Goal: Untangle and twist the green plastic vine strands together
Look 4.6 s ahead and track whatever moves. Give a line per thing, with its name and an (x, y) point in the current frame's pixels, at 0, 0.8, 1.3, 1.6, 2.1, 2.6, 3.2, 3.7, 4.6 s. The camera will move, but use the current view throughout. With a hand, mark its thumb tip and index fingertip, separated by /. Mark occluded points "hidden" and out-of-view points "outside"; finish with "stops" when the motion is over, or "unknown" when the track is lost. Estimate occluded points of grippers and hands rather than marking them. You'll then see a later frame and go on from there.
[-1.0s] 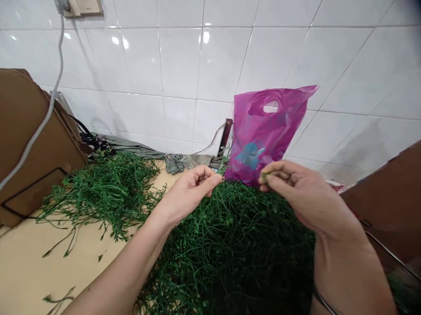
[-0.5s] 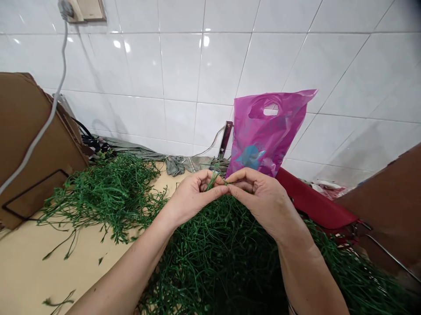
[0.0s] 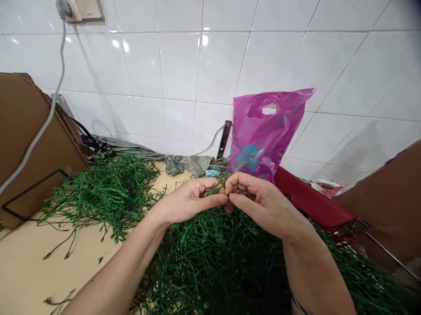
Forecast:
green plastic vine strand: (220, 185) (205, 167) (224, 171) (225, 175) (230, 187) (212, 191) (216, 182) (216, 181) (209, 171)
left hand: (231, 196)/(225, 205) (214, 171)/(223, 169) (225, 178)/(222, 176) (229, 186)/(224, 191) (233, 196)/(225, 207) (225, 183)/(216, 196) (230, 190)/(219, 188) (225, 183)/(211, 195) (223, 173)/(221, 176)
right hand: (230, 197)/(227, 198) (250, 176)/(242, 177) (218, 187)/(219, 188) (228, 182)/(227, 182) (232, 197)/(235, 196) (230, 185)/(228, 191) (225, 189)/(223, 196) (222, 190)/(227, 200) (243, 181)/(237, 185)

